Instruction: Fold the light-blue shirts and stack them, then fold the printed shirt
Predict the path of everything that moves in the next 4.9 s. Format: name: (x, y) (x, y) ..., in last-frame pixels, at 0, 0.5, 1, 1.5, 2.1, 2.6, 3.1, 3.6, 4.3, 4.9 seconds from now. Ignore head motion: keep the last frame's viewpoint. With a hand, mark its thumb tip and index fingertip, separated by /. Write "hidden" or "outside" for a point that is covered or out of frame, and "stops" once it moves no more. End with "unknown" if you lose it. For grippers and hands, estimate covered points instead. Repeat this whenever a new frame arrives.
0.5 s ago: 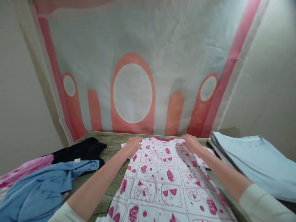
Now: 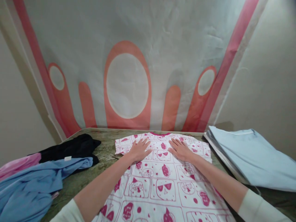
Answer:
left hand: (152, 150)/(151, 142) (148, 150)/(147, 142) (163, 147)/(162, 140) (165, 148)/(162, 139) (144, 147)/(142, 140) (143, 156)/(143, 146) (157, 160)/(155, 150) (157, 161)/(156, 150) (185, 173)/(184, 160) unknown
right hand: (169, 150)/(169, 142) (188, 144)/(188, 138) (165, 144)/(163, 138) (170, 144)/(171, 138) (168, 149)/(168, 142) (190, 158)/(189, 149) (197, 158)/(191, 151) (201, 154)/(196, 152) (189, 148)/(183, 142) (188, 141)/(190, 137)

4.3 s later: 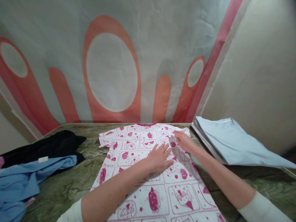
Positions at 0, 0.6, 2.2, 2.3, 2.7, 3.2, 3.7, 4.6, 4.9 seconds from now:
right hand: (177, 139)/(172, 133) (177, 132)/(178, 128) unknown

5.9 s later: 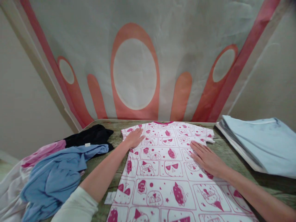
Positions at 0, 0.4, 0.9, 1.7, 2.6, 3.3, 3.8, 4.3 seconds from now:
white T-shirt with pink print: (172, 160) (174, 161) (177, 154) (176, 153) (175, 155) (173, 155) (173, 153) (171, 152)
left hand: (145, 137)/(144, 130) (135, 137)/(136, 132) (138, 138)/(140, 136) (139, 141)/(143, 137) (138, 140)/(141, 137) (138, 139)/(141, 136) (138, 137)/(141, 135) (138, 137)/(140, 134)
right hand: (192, 157)/(189, 145) (194, 155)/(191, 144) (195, 147)/(191, 138) (134, 178)/(135, 158) (136, 170)/(134, 168) (124, 208)/(127, 180) (122, 219)/(126, 182) (162, 170)/(160, 153)

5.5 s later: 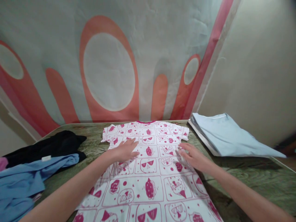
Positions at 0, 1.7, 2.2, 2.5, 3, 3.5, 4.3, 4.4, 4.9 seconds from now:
white T-shirt with pink print: (148, 158) (143, 159) (142, 159) (154, 159) stops
left hand: (141, 154)/(140, 143) (168, 135)/(161, 124) (166, 133)/(165, 125) (167, 130)/(165, 120) (163, 130)/(163, 120) (161, 130)/(159, 122) (160, 132)/(159, 125) (160, 132)/(160, 123) (172, 139)/(174, 135)
right hand: (181, 151)/(178, 147) (174, 130)/(173, 130) (191, 181)/(184, 164) (205, 167)/(197, 157) (206, 181)/(189, 167) (200, 185)/(188, 180) (187, 174)/(179, 162) stops

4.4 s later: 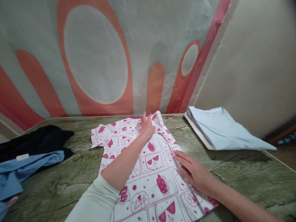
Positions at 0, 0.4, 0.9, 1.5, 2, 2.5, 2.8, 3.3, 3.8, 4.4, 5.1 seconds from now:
left hand: (154, 127)/(154, 117) (167, 134)/(169, 130) (166, 135)/(169, 132) (170, 150)/(173, 150) (172, 146)/(173, 147) (166, 144)/(171, 145) (162, 133)/(165, 133) (152, 124)/(148, 118) (152, 126)/(151, 111) (151, 126)/(152, 122) (146, 125)/(148, 123)
right hand: (180, 169)/(173, 158) (180, 171)/(173, 156) (180, 171)/(174, 156) (181, 167)/(179, 161) (175, 157)/(177, 156) (180, 155)/(180, 158) (176, 154)/(177, 158) (176, 155)/(169, 152) (177, 155)/(169, 153) (180, 164)/(172, 158) (174, 161)/(172, 162)

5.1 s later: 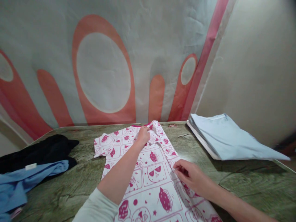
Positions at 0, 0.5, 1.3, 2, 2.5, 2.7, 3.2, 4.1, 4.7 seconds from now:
white T-shirt with pink print: (148, 166) (148, 167) (147, 167) (141, 170) (137, 164) (137, 164) (138, 164) stops
left hand: (148, 133)/(151, 130) (166, 142)/(166, 139) (171, 139)/(164, 130) (158, 140)/(156, 133) (160, 141)/(158, 136) (162, 144)/(160, 137) (163, 144)/(160, 136) (152, 131)/(151, 123) (169, 147)/(168, 140)
right hand: (177, 171)/(175, 173) (172, 177)/(169, 160) (172, 177)/(170, 158) (165, 212)/(167, 176) (170, 129)/(168, 128) (170, 126)/(166, 121) (169, 125)/(166, 125) (170, 127)/(168, 125) (171, 127)/(168, 125)

